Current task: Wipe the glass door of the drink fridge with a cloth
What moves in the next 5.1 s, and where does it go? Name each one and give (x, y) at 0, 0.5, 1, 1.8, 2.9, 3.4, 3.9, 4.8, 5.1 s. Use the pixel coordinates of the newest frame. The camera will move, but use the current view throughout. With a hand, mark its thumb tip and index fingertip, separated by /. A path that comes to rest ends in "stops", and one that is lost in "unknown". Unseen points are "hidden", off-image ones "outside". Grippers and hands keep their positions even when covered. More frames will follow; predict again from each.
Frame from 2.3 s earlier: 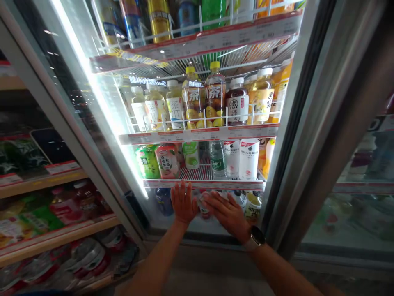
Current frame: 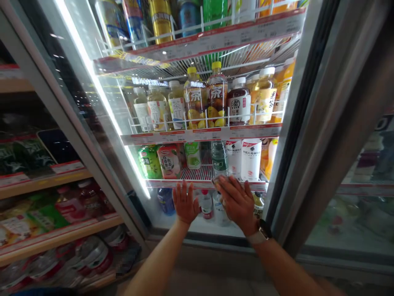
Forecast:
small grey-brown cloth: (222, 184) (205, 206) (221, 191) (208, 211) (206, 215) (247, 175) (207, 213) (206, 207) (207, 212)
right hand: (225, 195)/(216, 186) (210, 212)/(199, 208) (226, 200)/(215, 193) (212, 220)/(201, 217) (208, 225)/(198, 222) (244, 186)/(240, 175) (207, 222)/(198, 221) (210, 216)/(198, 215) (207, 224)/(200, 223)

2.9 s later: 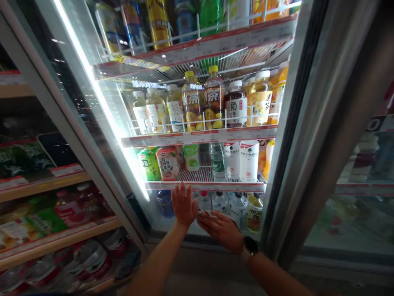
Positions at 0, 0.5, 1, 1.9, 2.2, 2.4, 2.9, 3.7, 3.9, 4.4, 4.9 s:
small grey-brown cloth: (205, 216) (244, 177) (206, 214) (204, 208) (205, 214) (207, 206) (232, 181) (222, 184) (250, 176) (206, 212) (234, 181)
right hand: (207, 226)/(197, 224) (242, 187)/(237, 176) (206, 224)/(197, 223) (209, 218)/(197, 217) (206, 226)/(199, 225) (209, 214)/(201, 213) (231, 195)/(223, 184) (225, 197)/(216, 188) (247, 184)/(249, 169) (212, 219)/(200, 216) (237, 193)/(230, 184)

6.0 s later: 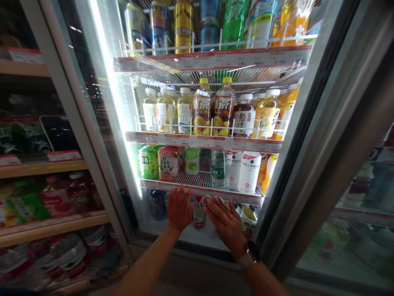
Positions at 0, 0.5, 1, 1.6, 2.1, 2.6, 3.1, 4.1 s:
small grey-brown cloth: (211, 205) (235, 193) (197, 224) (253, 186) (200, 228) (225, 190) (215, 201) (266, 189)
right hand: (215, 214)/(203, 208) (234, 206)/(230, 193) (199, 236)/(188, 231) (253, 193)/(255, 180) (201, 238)/(190, 234) (229, 201)/(221, 191) (218, 212)/(207, 203) (264, 193)/(273, 181)

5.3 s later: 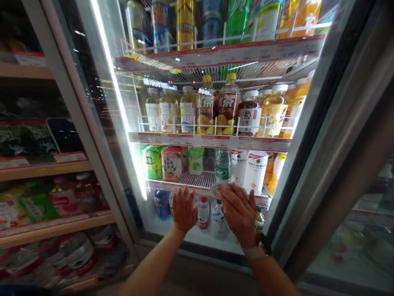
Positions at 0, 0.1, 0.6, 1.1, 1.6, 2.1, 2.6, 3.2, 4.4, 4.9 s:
small grey-brown cloth: (220, 192) (238, 185) (208, 221) (210, 206) (230, 186) (202, 227) (237, 186) (206, 219) (235, 188) (201, 237)
right hand: (226, 201)/(217, 194) (240, 194)/(234, 184) (212, 232)/(199, 228) (213, 219)/(202, 214) (228, 201)/(226, 187) (206, 240)/(194, 236) (239, 200)/(234, 188) (212, 229)/(199, 224) (237, 201)/(231, 187) (204, 248)/(195, 242)

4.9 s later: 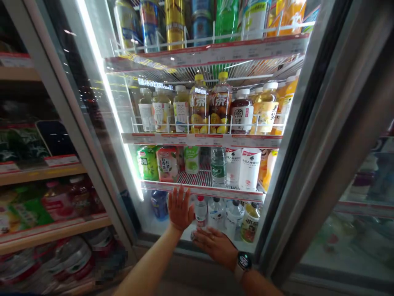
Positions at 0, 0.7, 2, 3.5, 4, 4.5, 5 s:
small grey-brown cloth: (198, 235) (250, 182) (228, 187) (238, 186) (209, 197) (201, 225) (257, 183)
right hand: (201, 246)/(192, 241) (253, 187)/(253, 175) (232, 199)/(223, 190) (241, 191)/(238, 180) (213, 208)/(203, 200) (208, 233)/(195, 230) (262, 186)/(262, 172)

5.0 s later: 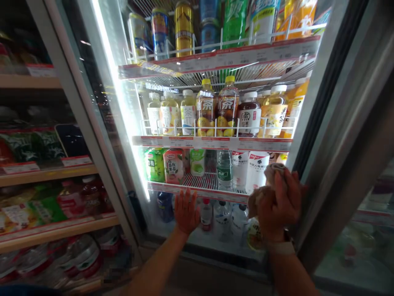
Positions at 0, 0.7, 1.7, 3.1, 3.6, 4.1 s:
small grey-brown cloth: (267, 187) (206, 233) (231, 185) (267, 185) (209, 208) (205, 222)
right hand: (271, 191)/(271, 176) (212, 244)/(201, 239) (234, 198)/(226, 187) (270, 187)/(276, 170) (215, 218)/(202, 213) (207, 232)/(198, 229)

